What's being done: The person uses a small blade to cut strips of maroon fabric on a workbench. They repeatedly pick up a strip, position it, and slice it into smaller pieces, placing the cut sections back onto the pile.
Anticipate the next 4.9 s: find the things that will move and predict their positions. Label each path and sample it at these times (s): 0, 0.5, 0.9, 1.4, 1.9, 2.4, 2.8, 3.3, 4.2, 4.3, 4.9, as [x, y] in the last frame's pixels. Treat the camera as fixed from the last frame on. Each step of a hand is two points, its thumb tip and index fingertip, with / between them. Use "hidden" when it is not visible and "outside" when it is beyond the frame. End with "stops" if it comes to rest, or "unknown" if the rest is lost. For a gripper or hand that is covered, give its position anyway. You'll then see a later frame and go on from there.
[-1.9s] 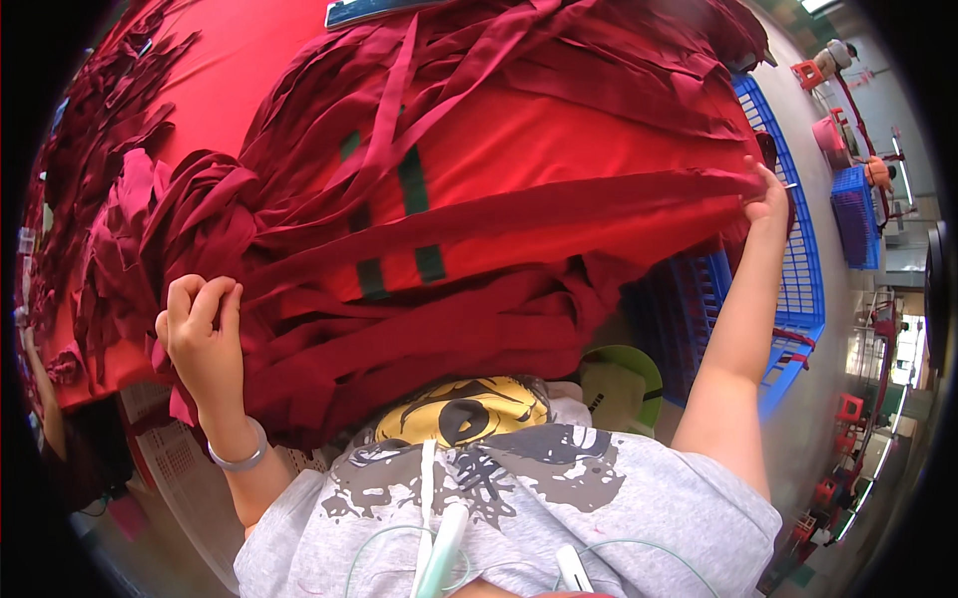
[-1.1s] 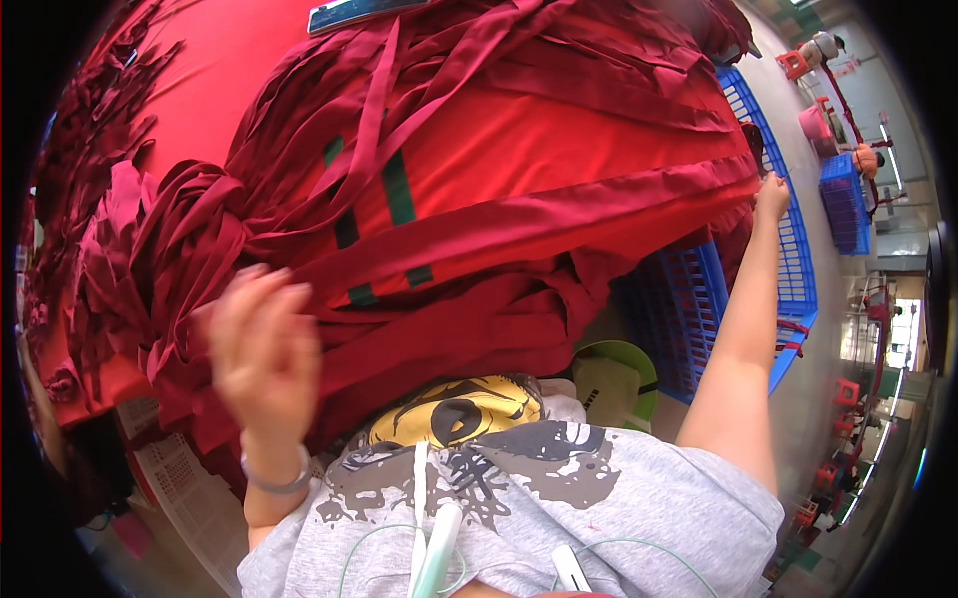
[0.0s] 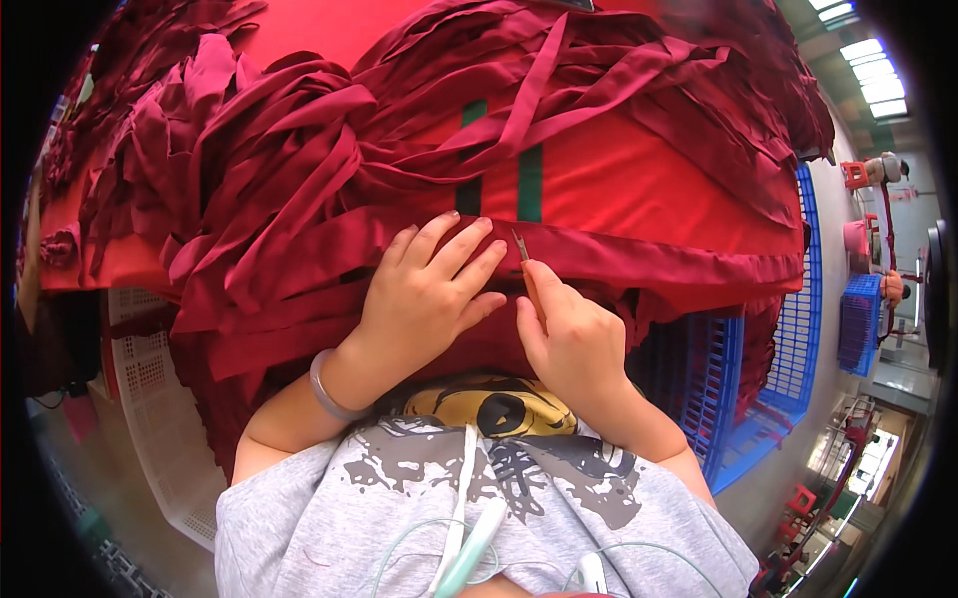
small orange-handled blade: [525, 265] [516, 264] [544, 241] [537, 266] [690, 247] [705, 577] [672, 369] [720, 138] [811, 271] [815, 272] [759, 226]
maroon fabric strip: [516, 244] [510, 245] [517, 245] [520, 248] [454, 289] [500, 317] [500, 317] [500, 317] hidden hidden hidden
maroon fabric strip: [527, 102] [527, 102] [527, 102] [527, 102] [527, 102] [509, 122] [469, 71] [517, 189] [509, 195] [524, 199] [564, 229]
left hand: [492, 296]/[495, 245] [496, 299]/[493, 239] [494, 295]/[498, 246] [493, 296]/[506, 250] [223, 280]/[223, 269] [495, 148]/[490, 121] [453, 63]/[459, 69] [336, 268]/[336, 256] [458, 268]/[504, 228] [497, 255]/[503, 205] [461, 277]/[460, 218]
right hand: [526, 302]/[533, 262] [520, 300]/[522, 261] [541, 270]/[548, 232] [539, 297]/[542, 259] [655, 257]/[650, 244] outside [600, 463]/[534, 500] [765, 157]/[752, 137] [793, 244]/[795, 252] [794, 248]/[797, 256] [732, 230]/[753, 225]

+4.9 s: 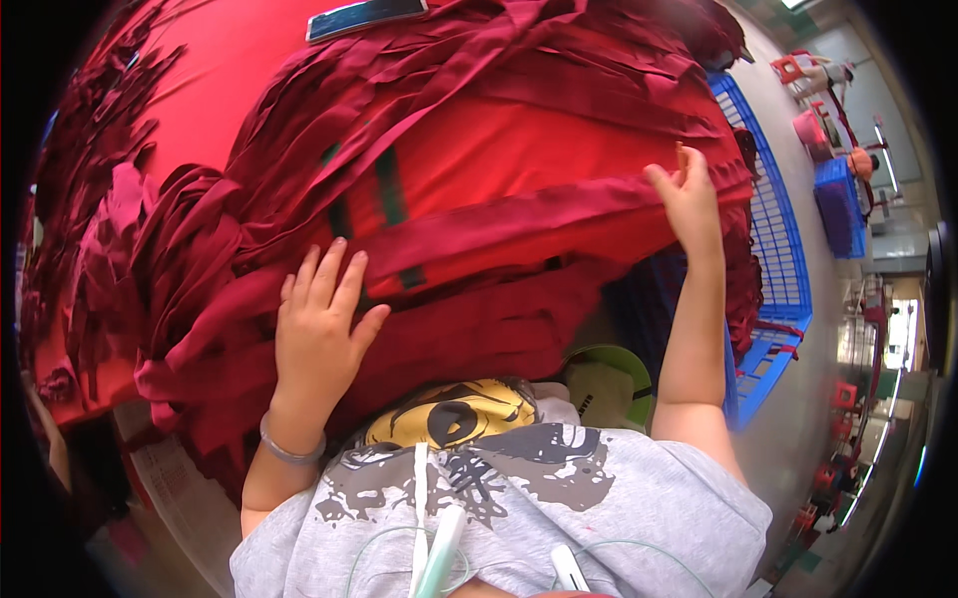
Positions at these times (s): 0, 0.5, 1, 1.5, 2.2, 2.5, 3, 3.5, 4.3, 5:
small orange-handled blade: [680, 151] [423, 252] [439, 213] [402, 242] [418, 217] [409, 247] [387, 216] [401, 211] hidden hidden
maroon fabric strip: [464, 229] [416, 249] [415, 243] [415, 237] [419, 239] [420, 240] [401, 246] [404, 243] [282, 326] hidden
left hand: [376, 307]/[356, 255] [413, 308]/[394, 250] [412, 308]/[389, 253] [405, 300]/[383, 245] unknown
right hand: [650, 166]/[675, 153] [448, 298]/[430, 258] [448, 256]/[438, 211] [418, 278]/[405, 240] [433, 257]/[421, 216] [433, 281]/[415, 243] [406, 217]/[406, 211] [416, 225]/[415, 214] [566, 158]/[599, 198] [495, 207]/[539, 243]

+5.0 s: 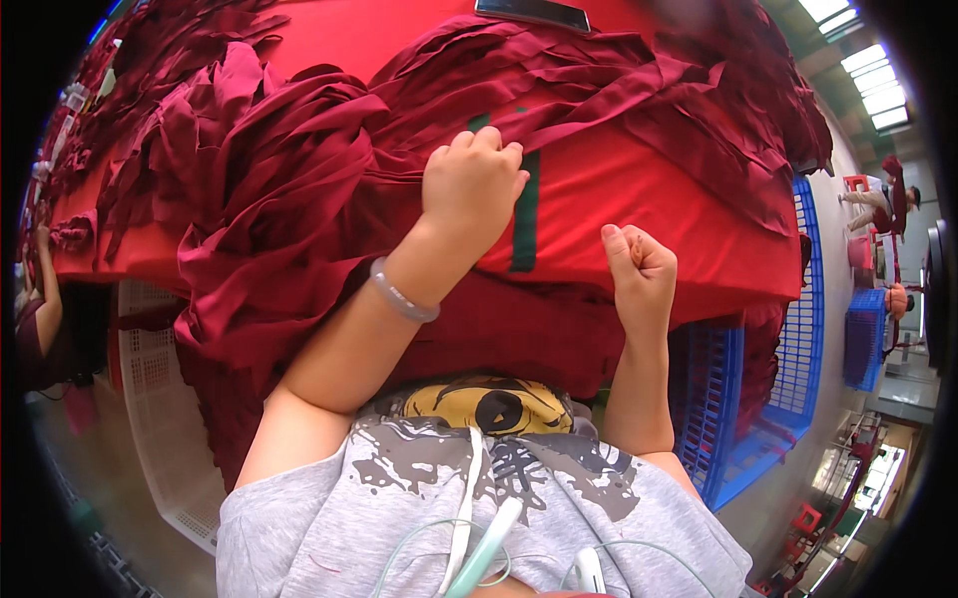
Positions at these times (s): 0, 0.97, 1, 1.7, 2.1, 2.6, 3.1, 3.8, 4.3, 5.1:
small orange-handled blade: hidden hidden hidden hidden hidden [719, 210] [519, 261] [527, 227] [530, 240] [527, 230]
maroon fabric strip: [516, 139] [547, 215] [545, 218] [530, 270] [559, 272] [514, 255] [522, 258] [508, 258] [513, 258] [516, 261]
left hand: [516, 166]/[510, 154] [270, 247]/[290, 229] [256, 248]/[271, 230] [182, 255]/[170, 177] [460, 278]/[479, 245] [438, 266]/[453, 245] [489, 298]/[501, 254] [481, 293]/[489, 247] [484, 294]/[500, 252] [482, 297]/[498, 255]
right hand: [607, 226]/[633, 271] [826, 212]/[826, 200] [827, 217]/[825, 205] [811, 257]/[815, 254] [770, 253]/[770, 255] [699, 232]/[725, 200] [529, 312]/[530, 270] [524, 272]/[533, 231] [527, 279]/[535, 239] [534, 277]/[533, 237]

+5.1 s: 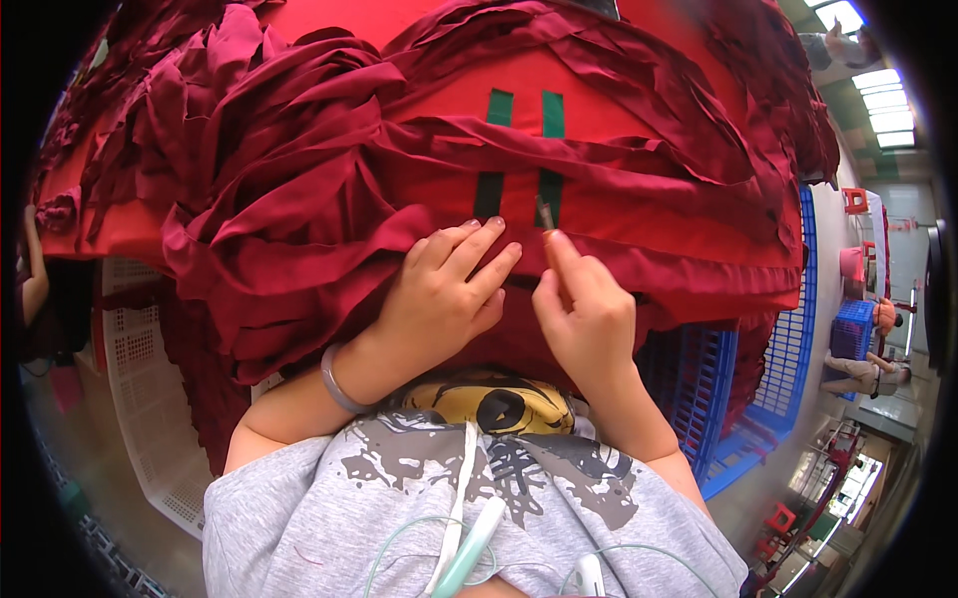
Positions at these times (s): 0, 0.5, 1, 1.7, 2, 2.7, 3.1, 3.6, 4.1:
small orange-handled blade: [546, 224] [502, 217] [502, 227] [499, 249] [636, 219] [572, 254] [531, 276] [529, 293] [548, 247]
maroon fabric strip: [531, 256] [511, 242] [508, 249] [500, 259] [541, 278] [531, 276] [519, 293] [512, 303] [519, 301]
left hand: [492, 291]/[513, 248] [483, 292]/[499, 243] [478, 291]/[496, 245] [488, 253]/[490, 220] [526, 312]/[507, 306] [521, 300]/[516, 272] [497, 314]/[504, 292] [499, 322]/[502, 308] [500, 308]/[500, 294]
right hand: [550, 274]/[554, 232] [521, 237]/[529, 232] [513, 238]/[523, 237] [512, 252]/[515, 249] [592, 239]/[591, 247] [541, 286]/[544, 267] [528, 286]/[533, 277] [518, 304]/[517, 293] [557, 261]/[559, 257]

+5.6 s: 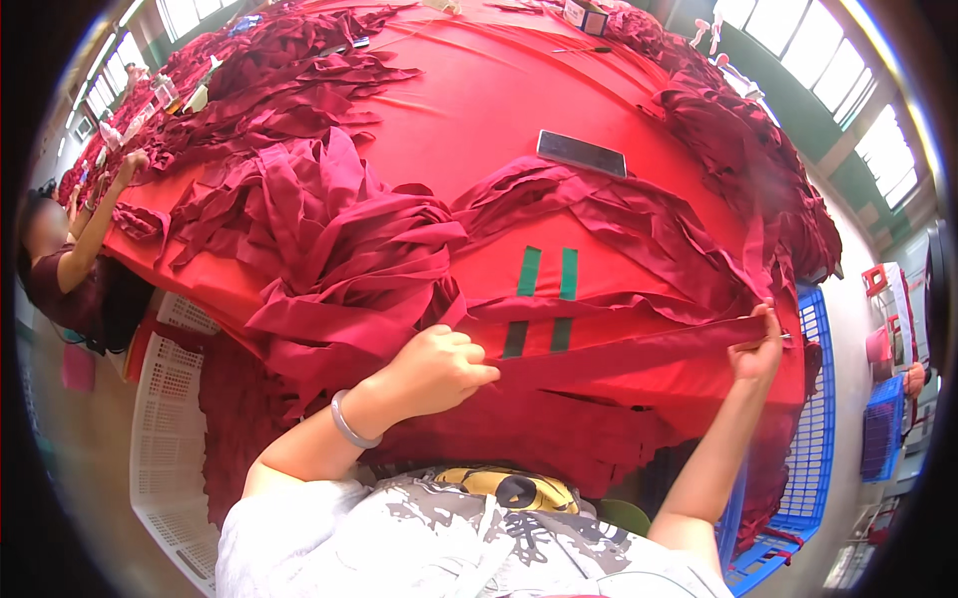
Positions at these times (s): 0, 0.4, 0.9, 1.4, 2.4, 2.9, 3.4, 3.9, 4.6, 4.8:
small orange-handled blade: [781, 336] [827, 377] [823, 384] [822, 377] [559, 369] [559, 364] [555, 364] [565, 343] [580, 349] [550, 370]
maroon fabric strip: [576, 360] [561, 345] [562, 363] [561, 365] [551, 368] [550, 371] [547, 370] [546, 369] [553, 368] [562, 370]
left hand: [481, 381]/[484, 379] [418, 330]/[414, 332] [541, 410]/[550, 370] [480, 379]/[486, 343] [531, 404]/[539, 363] [532, 409]/[540, 363] [530, 403]/[536, 355] [521, 396]/[532, 357] [518, 396]/[534, 361] [519, 394]/[539, 365]
right hand: [769, 312]/[769, 299] [819, 347]/[818, 338] [813, 359]/[811, 348] [822, 383]/[827, 381] [560, 409]/[566, 376] [559, 395]/[565, 366] [553, 392]/[560, 362] [555, 372]/[565, 346] [570, 371]/[580, 345] [553, 398]/[557, 371]

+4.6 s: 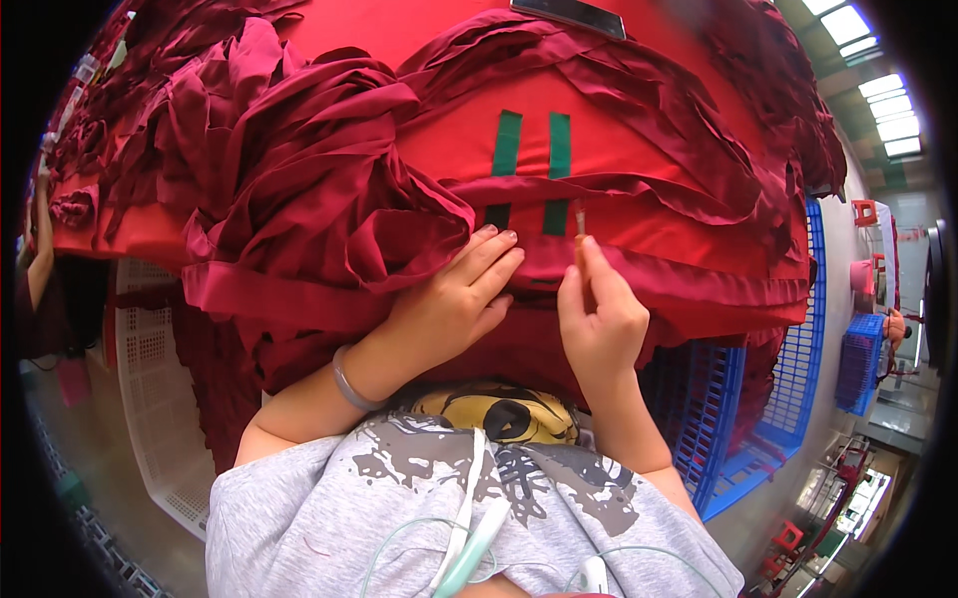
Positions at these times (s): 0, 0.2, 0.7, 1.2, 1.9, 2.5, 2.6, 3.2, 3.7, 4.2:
small orange-handled blade: [581, 242] [542, 268] [554, 236] [534, 209] [524, 243] [581, 280] [590, 286] [643, 324] hidden hidden
maroon fabric strip: [542, 259] [552, 261] [545, 265] [542, 269] [515, 273] [461, 340] [449, 336] hidden hidden hidden
maroon fabric strip: [539, 188] [539, 188] [539, 188] [539, 188] [539, 188] [539, 188] [539, 188] [585, 285] [578, 251] [576, 274]
left hand: [504, 301]/[522, 257] [505, 298]/[528, 262] [508, 305]/[532, 265] [500, 300]/[532, 265] [477, 298]/[508, 266] [216, 287]/[229, 257] [143, 269]/[140, 234] [529, 318]/[524, 304] [323, 213]/[309, 219] [294, 209]/[278, 199]
right hand: [568, 270]/[580, 237] [548, 303]/[551, 269] [550, 279]/[562, 241] [544, 224]/[549, 218] [527, 249]/[526, 237] [639, 254]/[659, 289] [661, 260]/[681, 302] [624, 309]/[593, 321] [836, 285]/[832, 271] [815, 300]/[817, 303]

